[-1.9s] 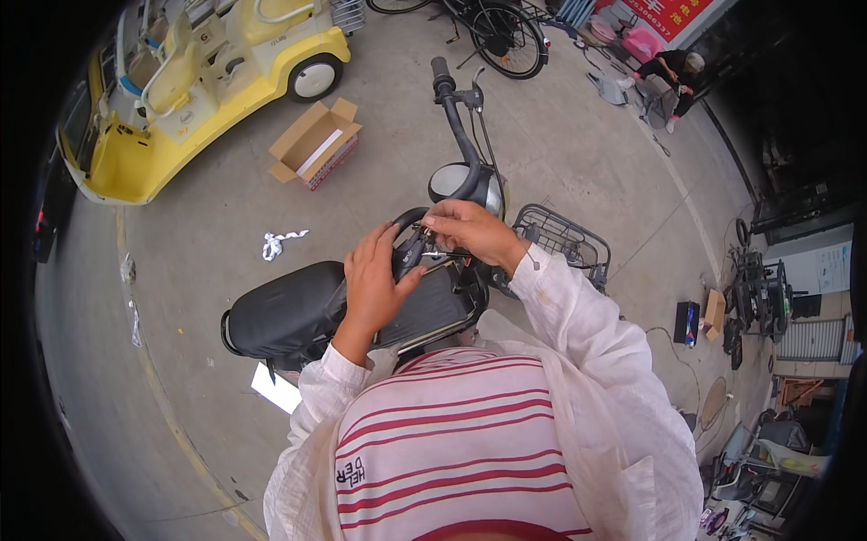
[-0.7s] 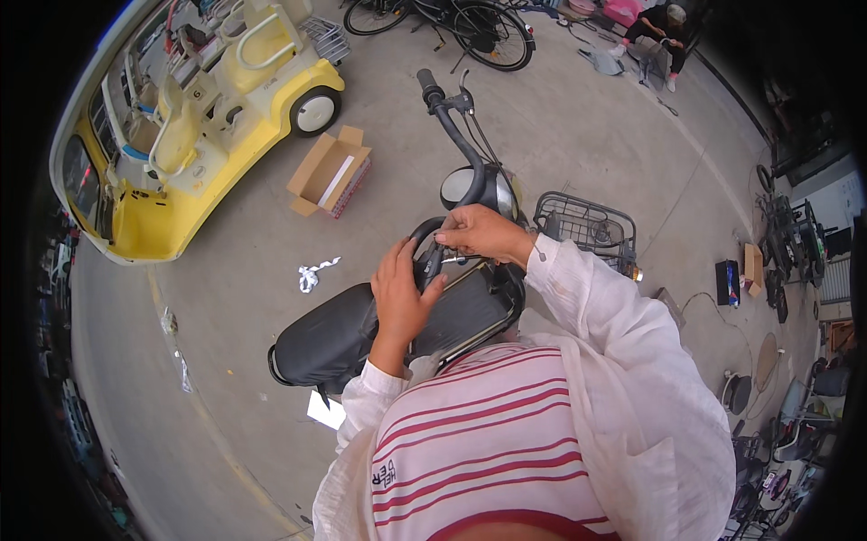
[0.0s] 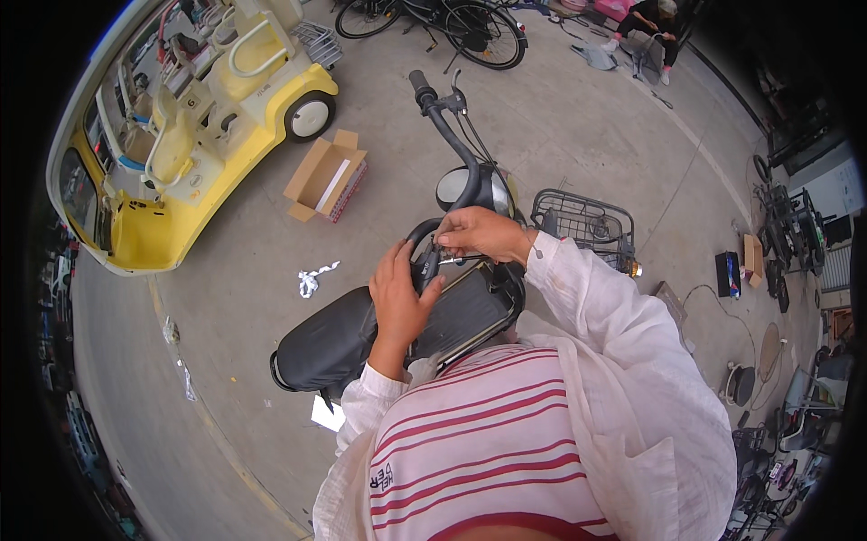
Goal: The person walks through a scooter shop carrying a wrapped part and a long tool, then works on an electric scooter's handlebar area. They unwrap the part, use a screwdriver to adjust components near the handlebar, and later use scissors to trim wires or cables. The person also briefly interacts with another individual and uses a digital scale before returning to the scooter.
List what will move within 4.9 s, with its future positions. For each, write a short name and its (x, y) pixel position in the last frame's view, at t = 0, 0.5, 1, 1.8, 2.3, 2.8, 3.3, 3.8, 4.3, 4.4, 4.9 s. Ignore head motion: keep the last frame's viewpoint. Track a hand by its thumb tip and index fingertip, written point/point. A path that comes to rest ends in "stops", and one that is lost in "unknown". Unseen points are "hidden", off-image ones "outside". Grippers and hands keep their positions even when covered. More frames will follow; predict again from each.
long black brake cable: hidden hidden hidden (500, 221) (539, 198) (533, 206) (537, 136) (520, 157) (519, 151) (518, 152) (527, 156)
small metal cable fitting: hidden (444, 243) (449, 240) hidden hidden hidden (544, 154) (532, 170) (532, 164) (531, 165) (538, 170)
right hand: (436, 236)/(440, 244) (436, 233)/(438, 242) (443, 228)/(437, 227) (459, 227)/(450, 242) (432, 233)/(438, 252) (532, 201)/(521, 210) (539, 130)/(532, 143) (521, 145)/(515, 155) (519, 140)/(513, 148) (520, 140)/(514, 150) (526, 144)/(520, 154)

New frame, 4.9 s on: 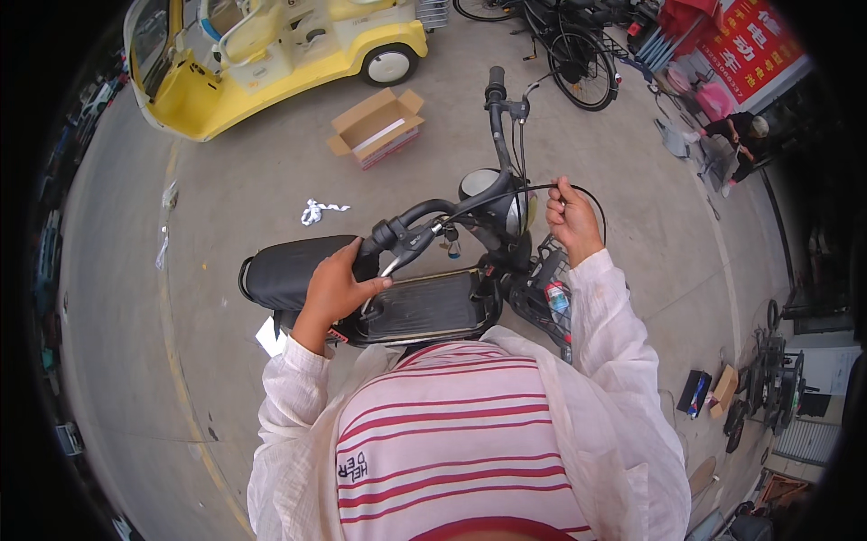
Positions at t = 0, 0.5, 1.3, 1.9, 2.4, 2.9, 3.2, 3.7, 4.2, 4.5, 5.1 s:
long black brake cable: (558, 187) (556, 189) (553, 193) (542, 196) (547, 198) (546, 198) (551, 203) (549, 199) (541, 196) stops
small metal cable fitting: (562, 204) (560, 207) (557, 210) (543, 225) (542, 226) (529, 241) (532, 242) (527, 246) (517, 252) (504, 260) hidden

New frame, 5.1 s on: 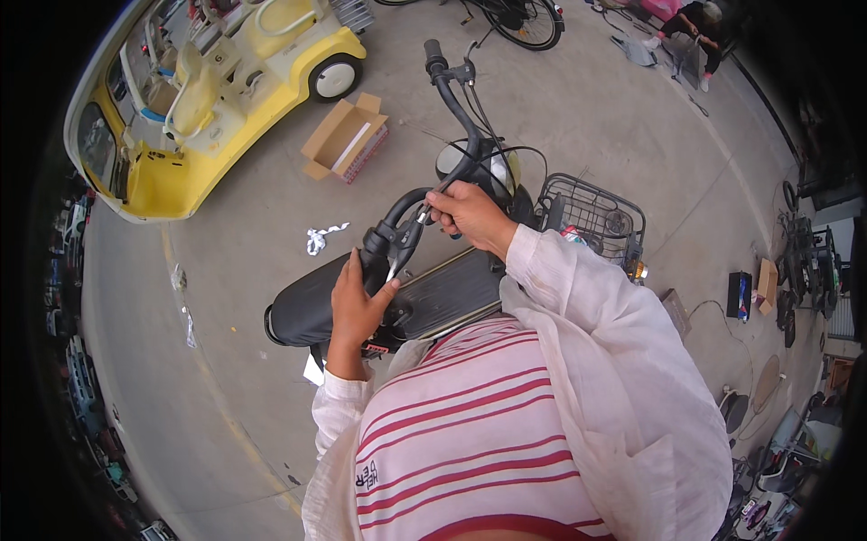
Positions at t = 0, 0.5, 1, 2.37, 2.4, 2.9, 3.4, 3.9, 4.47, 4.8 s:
long black brake cable: (512, 147) (511, 135) (510, 134) (498, 113) (500, 113) (508, 121) (515, 146) (502, 135) stops
small metal cable fitting: hidden hidden (453, 215) (476, 220) (479, 219) (481, 203) hidden hidden hidden hidden
left hand: (393, 282)/(355, 250) (393, 282)/(355, 248) (394, 282)/(356, 248) (469, 170)/(461, 185) (471, 169)/(462, 183) (442, 189)/(437, 199) (394, 233)/(394, 214) (396, 293)/(356, 252) (395, 289)/(360, 250) (396, 285)/(361, 249)
right hand: (429, 194)/(429, 205) (424, 196)/(426, 206) (440, 182)/(428, 204) (466, 230)/(459, 217) (468, 230)/(462, 215) (475, 214)/(473, 199) (443, 190)/(433, 201) (431, 187)/(429, 203) (439, 183)/(437, 199) (441, 182)/(439, 197)

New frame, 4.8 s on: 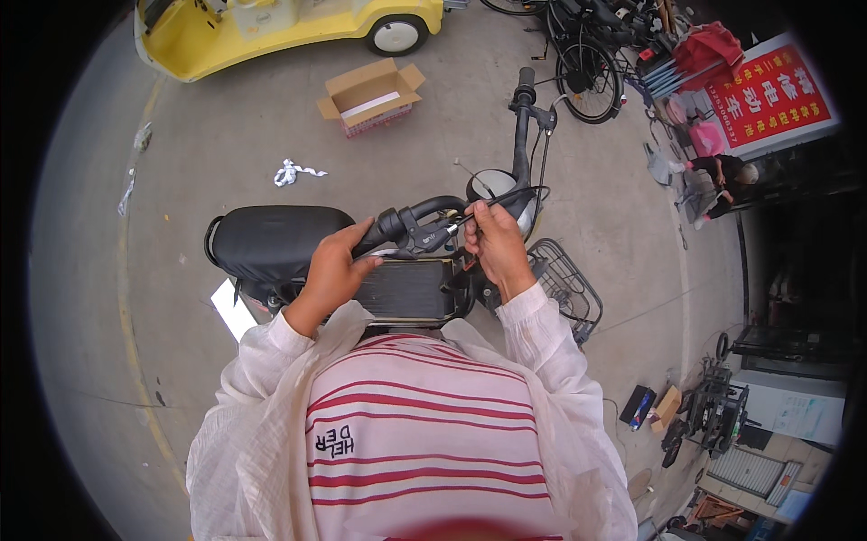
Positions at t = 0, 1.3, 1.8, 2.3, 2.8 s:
black electric scooter's handlebar: (499, 200) (482, 192) stops
long black brake cable: (535, 187) (547, 205) stops
small metal cable fitting: hidden (490, 305) (510, 427) (549, 474) hidden
left hand: (387, 274)/(368, 219) (383, 271)/(371, 220) (407, 267)/(398, 227) (584, 403)/(589, 383) (655, 332)/(654, 322)
right hand: (480, 202)/(469, 214) (525, 294)/(491, 289) (523, 426)/(512, 422) (554, 476)/(549, 469) (628, 430)/(622, 426)

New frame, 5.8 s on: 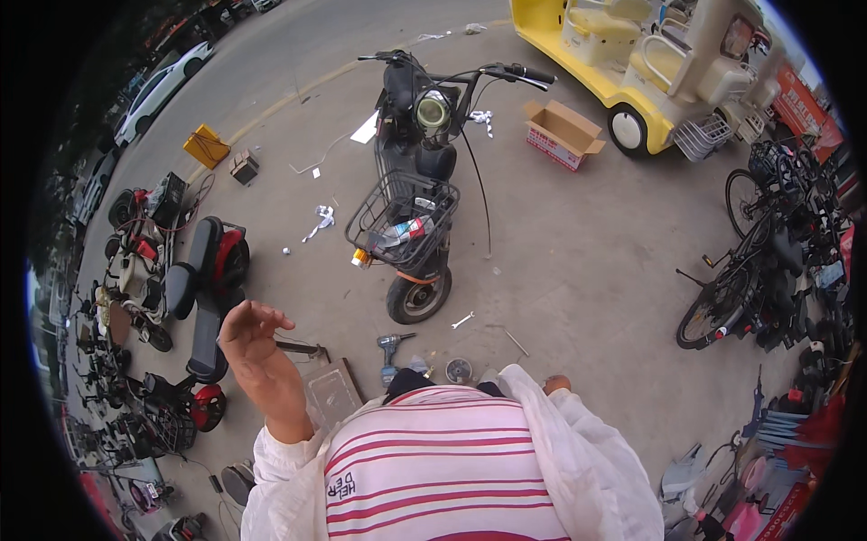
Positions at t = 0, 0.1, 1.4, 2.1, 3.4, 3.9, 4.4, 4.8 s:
black brake cable with bare wire tip: hidden hidden (430, 110) (421, 88) (405, 134) (432, 114) (433, 144) (425, 143)
left hand: (238, 373)/(239, 305) (248, 349)/(253, 288) (418, 133)/(421, 132) (416, 127)/(422, 128) (410, 132)/(417, 134) stops
right hand: (542, 378)/(544, 379) (545, 382)/(548, 382) (421, 130)/(424, 137) (407, 86)/(414, 84) (386, 128)/(388, 131) (412, 102)/(412, 104) (443, 143)/(439, 143) (431, 139)/(428, 137)

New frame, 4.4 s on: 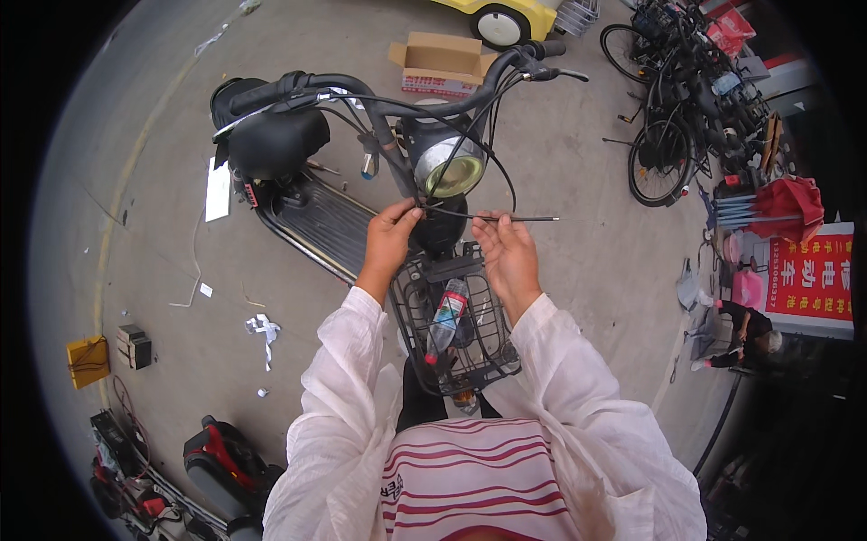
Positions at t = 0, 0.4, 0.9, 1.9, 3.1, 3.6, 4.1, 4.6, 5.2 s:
black brake cable with bare wire tip: (474, 216) (471, 227) (374, 187) (369, 180) (375, 159) (352, 170) (337, 160) hidden hidden
left hand: (418, 211)/(418, 201) (418, 214)/(414, 199) (397, 194)/(403, 200) (391, 189)/(403, 196) (397, 184)/(403, 196) (391, 186)/(399, 196) (390, 206)/(383, 201) (581, 365)/(566, 349) (733, 414)/(729, 413)
right hand: (507, 216)/(493, 216) (501, 228)/(489, 223) (460, 201)/(456, 195) (422, 213)/(429, 199) (421, 223)/(425, 217) (429, 217)/(431, 199) (482, 345)/(477, 328) (606, 392)/(602, 383) (654, 475)/(654, 471)

